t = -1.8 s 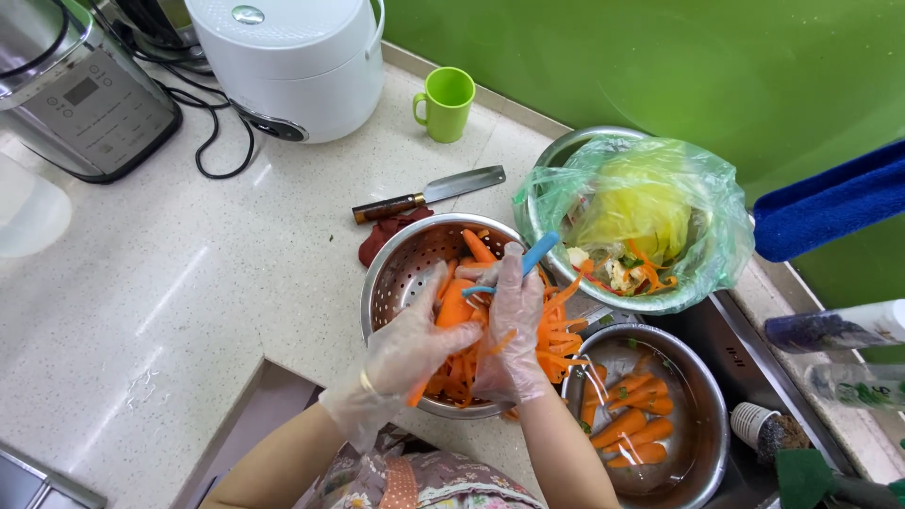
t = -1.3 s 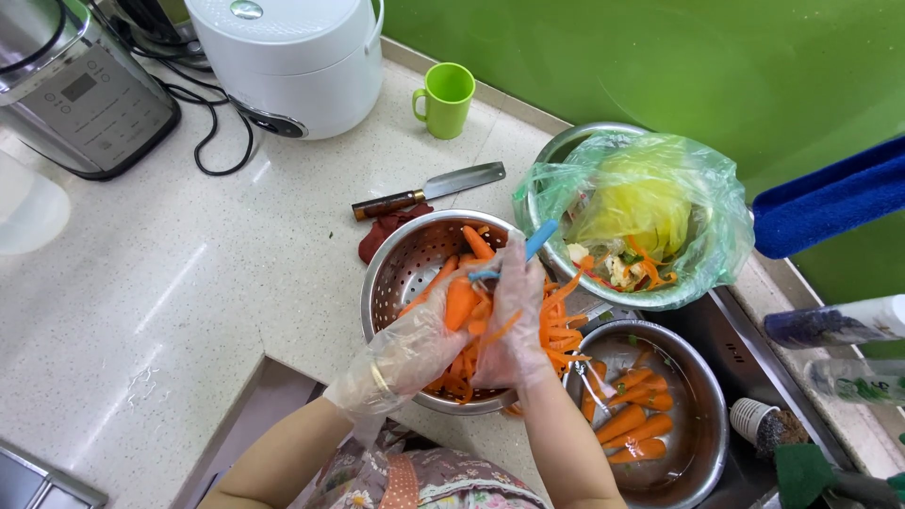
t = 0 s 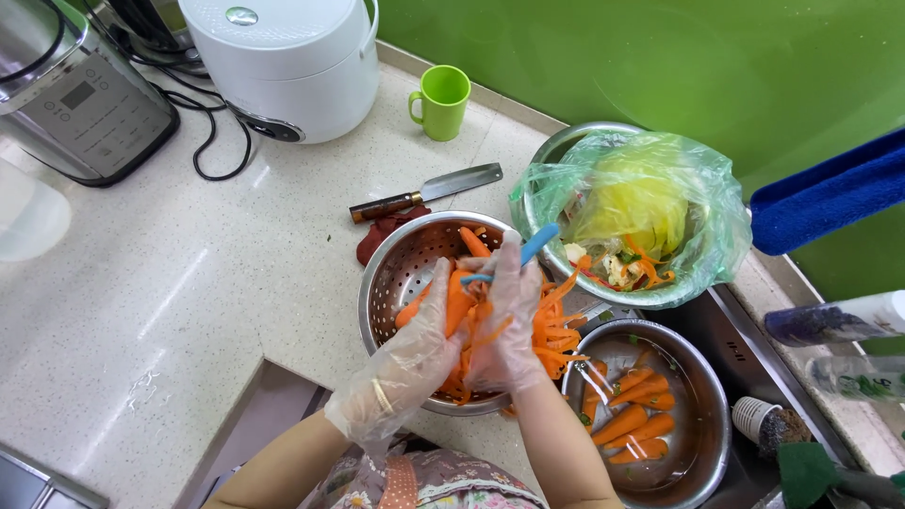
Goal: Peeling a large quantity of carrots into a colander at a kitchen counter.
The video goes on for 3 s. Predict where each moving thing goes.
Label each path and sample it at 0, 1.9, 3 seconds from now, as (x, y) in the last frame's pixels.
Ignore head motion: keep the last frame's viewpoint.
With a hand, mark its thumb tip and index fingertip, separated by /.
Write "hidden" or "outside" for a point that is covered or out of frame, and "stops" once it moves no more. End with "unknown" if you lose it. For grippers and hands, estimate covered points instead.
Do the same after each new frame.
blue vegetable peeler: (520, 257) (579, 320) (541, 261)
left hand: (459, 340)/(443, 265) (474, 254)/(442, 235) (472, 276)/(468, 257)
right hand: (515, 237)/(494, 267) (583, 302)/(549, 306) (554, 244)/(534, 258)

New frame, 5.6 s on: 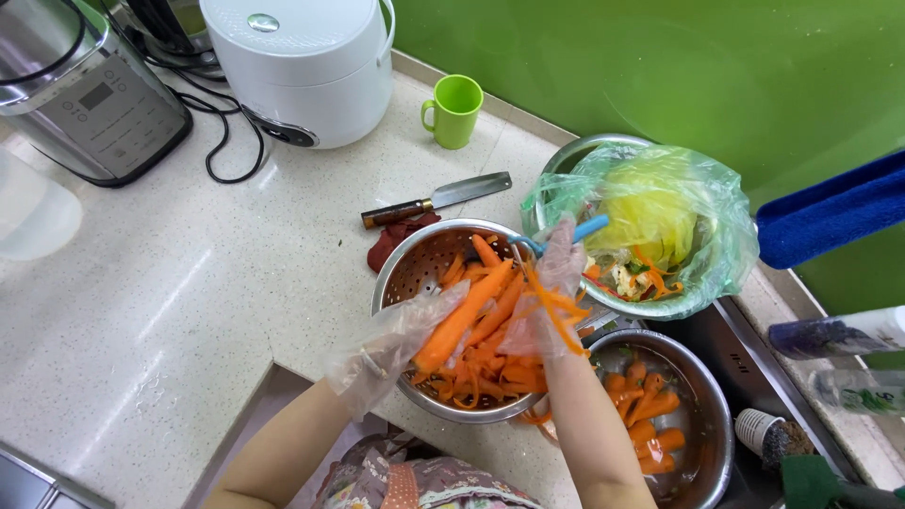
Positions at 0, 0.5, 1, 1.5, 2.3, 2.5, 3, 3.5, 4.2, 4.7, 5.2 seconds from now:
blue vegetable peeler: (560, 239) (554, 240) (554, 245) (519, 251) (544, 252) (535, 251) (554, 231) (545, 242) (541, 265) (548, 243) (533, 259)
long tapered carrot: (462, 317) (462, 313) (465, 317) (467, 293) (469, 325) (458, 291) (461, 316) (465, 319) (467, 313) (477, 329) (460, 303)
left hand: (461, 277)/(492, 275) (470, 264)/(494, 268) (490, 292)/(513, 283) (472, 267)/(479, 260) (474, 272)/(469, 304) (474, 260)/(484, 271) (447, 255)/(473, 270) (467, 268)/(493, 287) (458, 368)/(476, 281) (492, 341)/(471, 310) (478, 314)/(450, 258)
right hand: (557, 216)/(539, 238) (553, 222)/(530, 241) (555, 223)/(532, 243) (518, 234)/(496, 257) (541, 233)/(521, 254) (532, 233)/(505, 265) (561, 213)/(538, 234) (536, 227)/(525, 244) (550, 251)/(522, 275) (520, 252)/(536, 234) (519, 242)/(504, 259)

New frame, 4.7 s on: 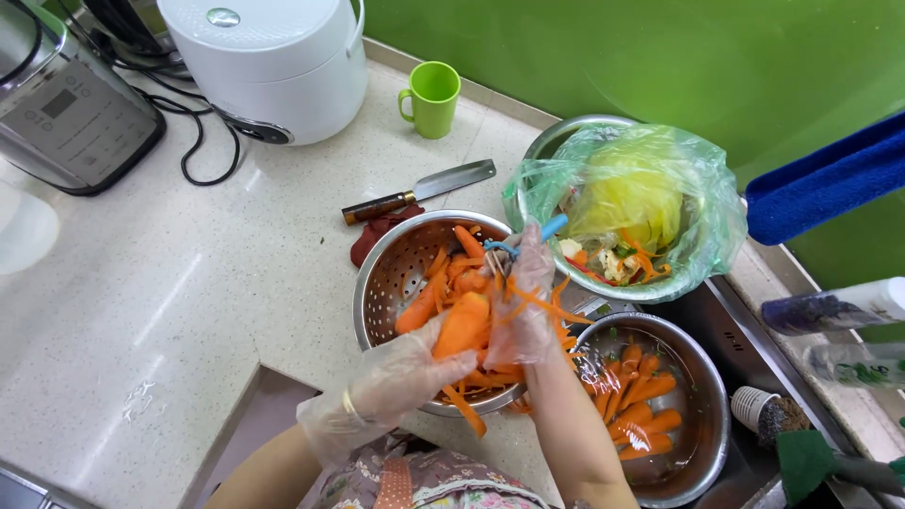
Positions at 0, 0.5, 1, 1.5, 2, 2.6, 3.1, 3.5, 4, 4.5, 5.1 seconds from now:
blue vegetable peeler: (530, 239) (516, 256) (510, 257) (516, 248) (531, 242) (507, 264) (516, 255) (481, 293) (570, 277) (513, 289) (524, 262)
long tapered carrot: (460, 331) (442, 305) (441, 321) (445, 306) (464, 310) (453, 308) (449, 301) (574, 364) (645, 402) stops
slender orange carrot: (421, 305) (421, 305) (421, 305) (421, 305) (421, 305) (421, 305) (421, 305) (421, 305) (426, 311) (460, 302) (442, 299)
left hand: (472, 345)/(453, 312) (458, 317)/(429, 260) (465, 324)/(457, 310) (465, 325)/(464, 286) (458, 336)/(445, 269) (455, 323)/(443, 260) (444, 325)/(430, 269) (591, 403)/(584, 333) (444, 299)/(446, 283) (438, 311)/(458, 285) (439, 272)/(458, 281)
right hand: (502, 249)/(517, 231) (501, 239)/(488, 257) (506, 244)/(487, 272) (511, 236)/(490, 254) (530, 226)/(506, 247) (498, 245)/(477, 271) (510, 234)/(486, 260) (470, 271)/(465, 304) (584, 264)/(546, 277) (511, 270)/(483, 296) (520, 251)/(497, 275)

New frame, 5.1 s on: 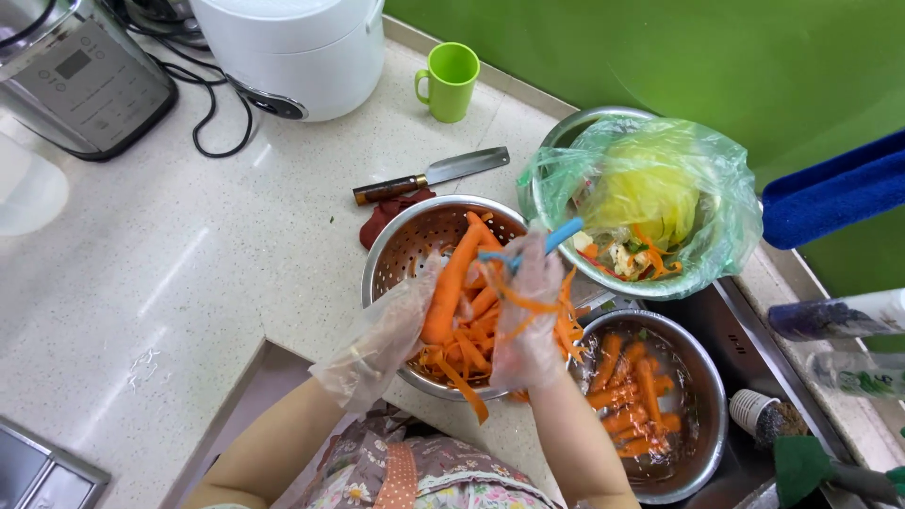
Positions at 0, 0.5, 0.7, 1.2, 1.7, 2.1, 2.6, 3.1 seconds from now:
blue vegetable peeler: (539, 247) (516, 242) (510, 250) (531, 235) (549, 224) (519, 244) (535, 232) (537, 230)
slender orange carrot: (451, 284) (447, 270) (455, 293) (457, 297) (461, 293) (464, 281) (457, 302) (459, 297)
left hand: (451, 256)/(470, 266) (428, 236)/(453, 260) (447, 248)/(466, 274) (455, 265)/(474, 268) (474, 274)/(488, 262) (459, 306)/(467, 273) (468, 278)/(475, 277) (464, 306)/(472, 286)
right hand: (535, 236)/(510, 260) (517, 224)/(489, 250) (498, 231)/(483, 256) (526, 224)/(508, 248) (548, 213)/(530, 228) (510, 231)/(488, 243) (533, 219)/(510, 243) (533, 214)/(510, 241)

